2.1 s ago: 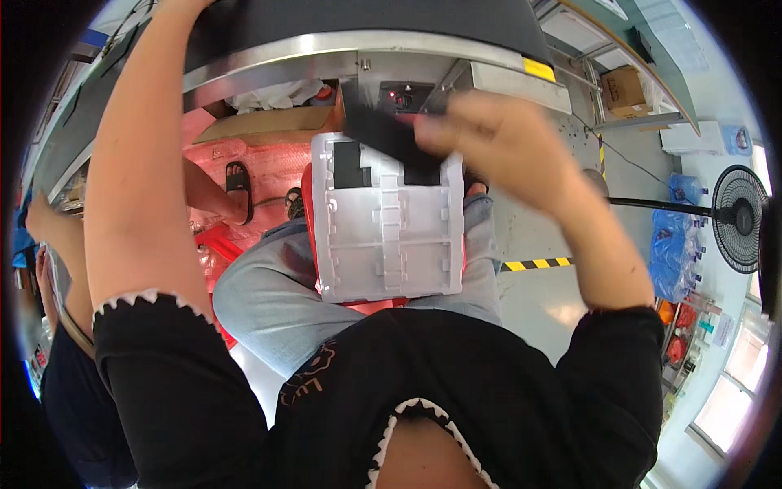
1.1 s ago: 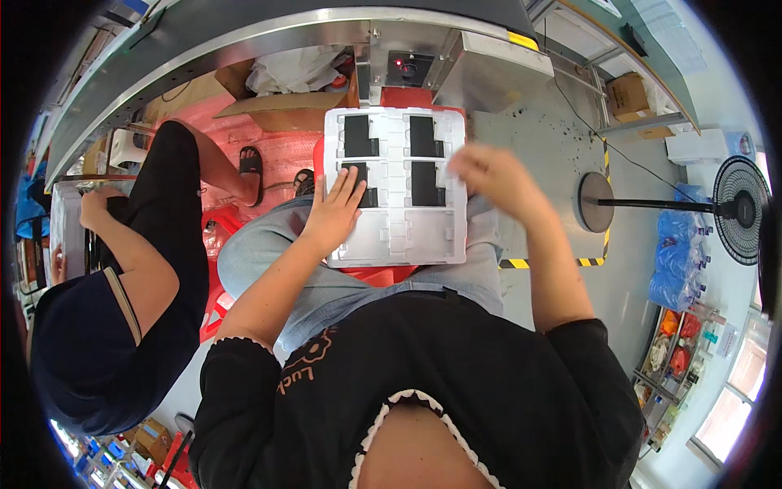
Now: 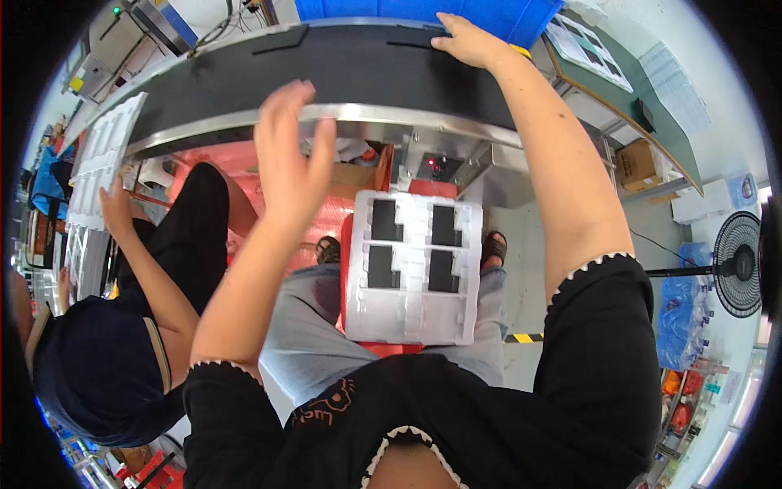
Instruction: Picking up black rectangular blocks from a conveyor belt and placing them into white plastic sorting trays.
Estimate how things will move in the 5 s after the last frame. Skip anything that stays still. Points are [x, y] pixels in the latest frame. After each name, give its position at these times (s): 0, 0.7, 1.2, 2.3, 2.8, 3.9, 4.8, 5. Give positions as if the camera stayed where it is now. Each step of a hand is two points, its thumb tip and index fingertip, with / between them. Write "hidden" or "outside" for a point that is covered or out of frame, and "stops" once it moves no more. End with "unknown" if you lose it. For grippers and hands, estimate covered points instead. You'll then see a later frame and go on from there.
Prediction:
white plastic tray: [104, 159] [104, 159] [104, 159] [266, 148] [359, 313] [412, 275] stops
black rectangular block: [413, 37] [476, 291] [440, 338] [445, 347] [445, 347] hidden hidden hidden
black rectangular block: [280, 42] [348, 117] [381, 313] [374, 310] hidden hidden hidden hidden
left hand: [334, 128]/[309, 92] [376, 141]/[349, 84] [372, 332]/[378, 299] [200, 173]/[212, 160] [278, 273]/[284, 272] [346, 250]/[339, 251] [350, 274]/[334, 266] [337, 237]/[325, 226]
right hand: [426, 39]/[433, 14] [470, 299]/[482, 311] [441, 336]/[453, 327] [447, 347]/[435, 326] [434, 286]/[426, 282] [459, 284]/[472, 289] [413, 119]/[407, 111] [376, 27]/[381, 16]

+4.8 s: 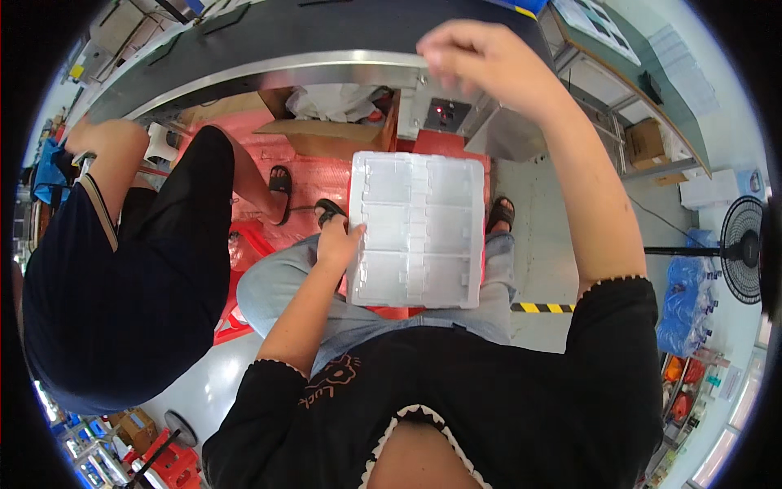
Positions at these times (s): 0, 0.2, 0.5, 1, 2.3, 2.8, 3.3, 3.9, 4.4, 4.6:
black rectangular block: hidden outside outside [437, 194] [454, 180] stops
black rectangular block: [225, 20] [225, 20] [225, 20] hidden [402, 174] [393, 169] stops
black rectangular block: hidden hidden hidden hidden outside [406, 95] [454, 212] [450, 229] stops
black rectangular block: hidden hidden hidden hidden [243, 9] [243, 9] [321, 109] [400, 221] [384, 219] [393, 221]
left hand: [360, 228]/[345, 221] [349, 186]/[337, 176] [290, 11]/[263, 5] outside [403, 209]/[403, 171] [400, 181]/[392, 160] outside [394, 243]/[402, 199] [398, 256]/[394, 224] [392, 205]/[389, 168]
right hand: [431, 60]/[424, 57] outside outside [448, 183]/[463, 198] outside outside [483, 207]/[483, 219] [457, 243]/[474, 245] [457, 32]/[460, 36] outside

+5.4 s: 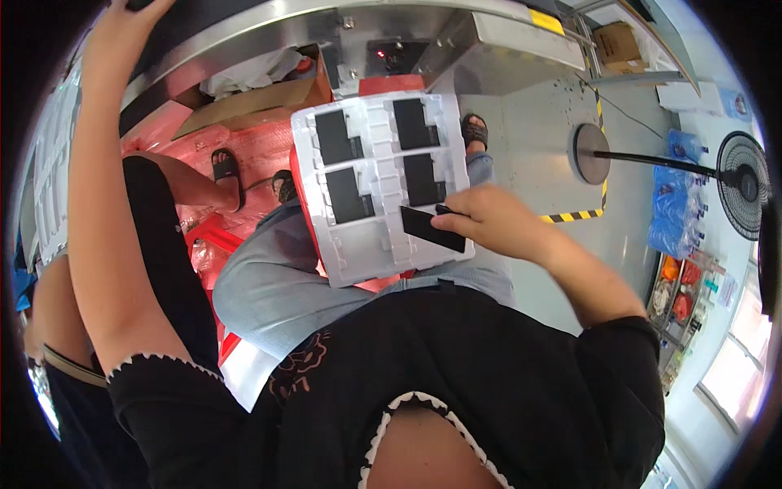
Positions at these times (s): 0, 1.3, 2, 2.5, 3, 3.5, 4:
white plastic tray: [54, 165] [54, 165] [329, 248] [392, 188] [380, 207] [377, 217] [375, 208]
black rectangular block: [431, 229] [431, 232] [432, 253] hidden hidden hidden hidden
left hand: outside/[125, 14] [175, 176]/[201, 151] [234, 262]/[243, 251] [306, 183]/[298, 179] [292, 213]/[284, 209] [300, 208]/[295, 207] [309, 220]/[310, 217]
right hand: [438, 222]/[461, 221] [450, 260]/[444, 239] [409, 207]/[400, 207] [446, 179]/[456, 168] [429, 204]/[444, 195] [436, 195]/[455, 189] unknown

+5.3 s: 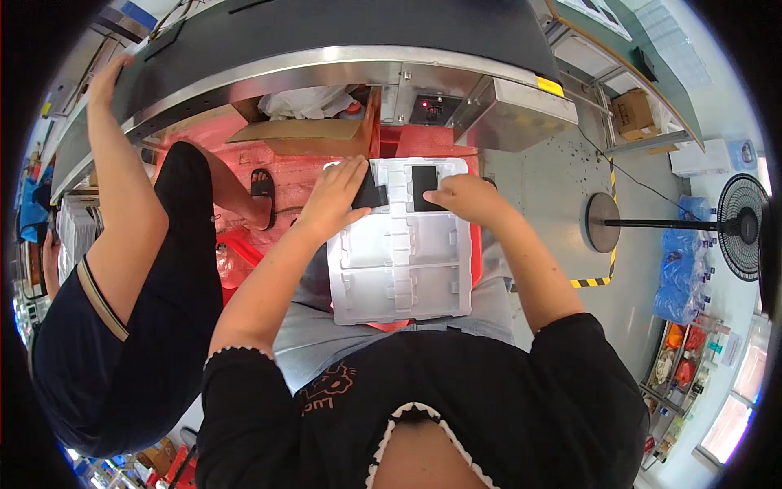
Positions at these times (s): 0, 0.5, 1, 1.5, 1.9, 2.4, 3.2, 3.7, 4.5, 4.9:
black rectangular block: hidden hidden hidden hidden hidden outside [342, 148] [362, 237] stops
black rectangular block: hidden hidden hidden hidden hidden hidden hidden hidden [298, 15] [330, 185]
left hand: [363, 209]/[364, 165] [354, 209]/[362, 181] [365, 210]/[357, 178] [389, 227]/[378, 195] [425, 276]/[428, 246] [419, 282]/[417, 246] [362, 258]/[337, 232] [364, 251]/[324, 225] [364, 257]/[337, 229] [346, 248]/[320, 229]
right hand: [427, 196]/[453, 202] outside outside [445, 241]/[452, 247] [439, 242]/[452, 239] outside [346, 124]/[376, 131] [374, 257]/[395, 257] [286, 17]/outside [337, 197]/[364, 190]

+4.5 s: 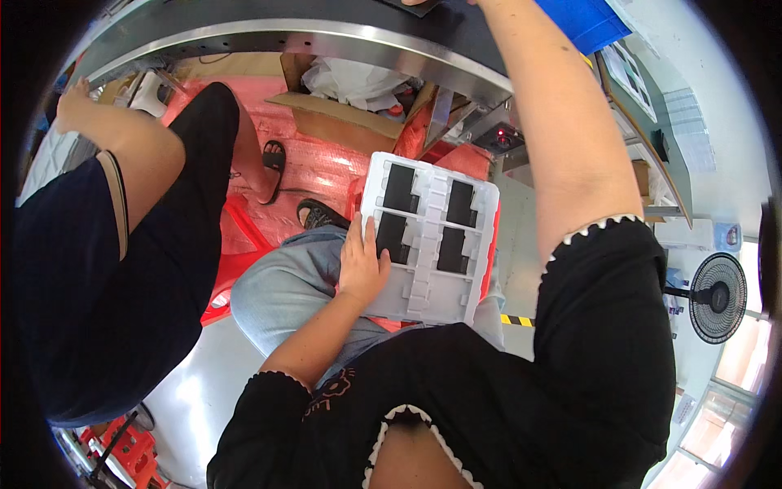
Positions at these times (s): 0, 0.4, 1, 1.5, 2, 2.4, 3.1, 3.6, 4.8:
white plastic tray: hidden hidden [125, 108] [125, 108] [125, 108] [125, 108] [386, 127] [401, 246] [424, 242]
black rectangular block: [413, 6] [400, 173] [380, 281] [382, 287] [382, 287] [382, 287] [382, 287] hidden hidden
black rectangular block: hidden hidden hidden hidden outside outside [469, 274] hidden hidden
left hand: [382, 254]/[365, 219] [367, 241]/[347, 215] [372, 282]/[332, 250] [387, 294]/[344, 251] [351, 250]/[310, 218] [164, 96]/[188, 107] [242, 171]/[254, 154] [258, 268]/[266, 249] [351, 245]/[337, 236]
right hand: [408, 3]/outside [411, 186]/[427, 189] [397, 307]/[404, 296] [519, 23]/[502, 18] outside outside [478, 269]/[482, 265] [439, 295]/[454, 290] [466, 271]/[475, 276]

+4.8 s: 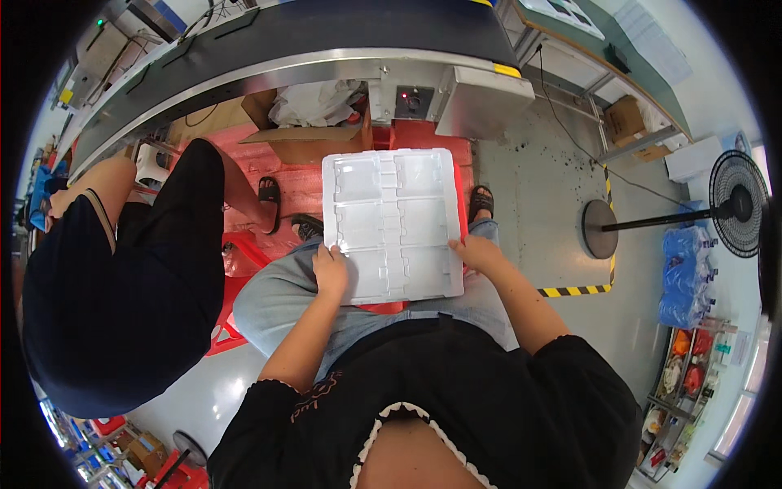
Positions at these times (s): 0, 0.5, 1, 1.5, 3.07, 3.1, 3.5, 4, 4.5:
black rectangular block: hidden [265, 8] outside [416, 180] [411, 172] stops
black rectangular block: [232, 24] [232, 24] [245, 16] [280, 13] [349, 173] stops
black rectangular block: hidden hidden hidden hidden outside outside [416, 205] [417, 225] [402, 210]
black rectangular block: hidden hidden hidden hidden [246, 16] [258, 11] [286, 7] [367, 208] [358, 229]
left hand: [333, 247]/[322, 243] [305, 216]/[297, 208] [256, 11]/[215, 13] [309, 27]/[269, 1] [259, 15]/[228, 11] [267, 9]/[228, 10] [300, 14]/[264, 11] [361, 235]/[370, 182] [347, 251]/[353, 220]
right hand: [447, 245]/[462, 250] [327, 21]/[335, 15] [338, 3]/outside [425, 179]/[434, 191] outside outside [421, 199]/[436, 213] [425, 226]/[445, 230] [409, 124]/[424, 132]

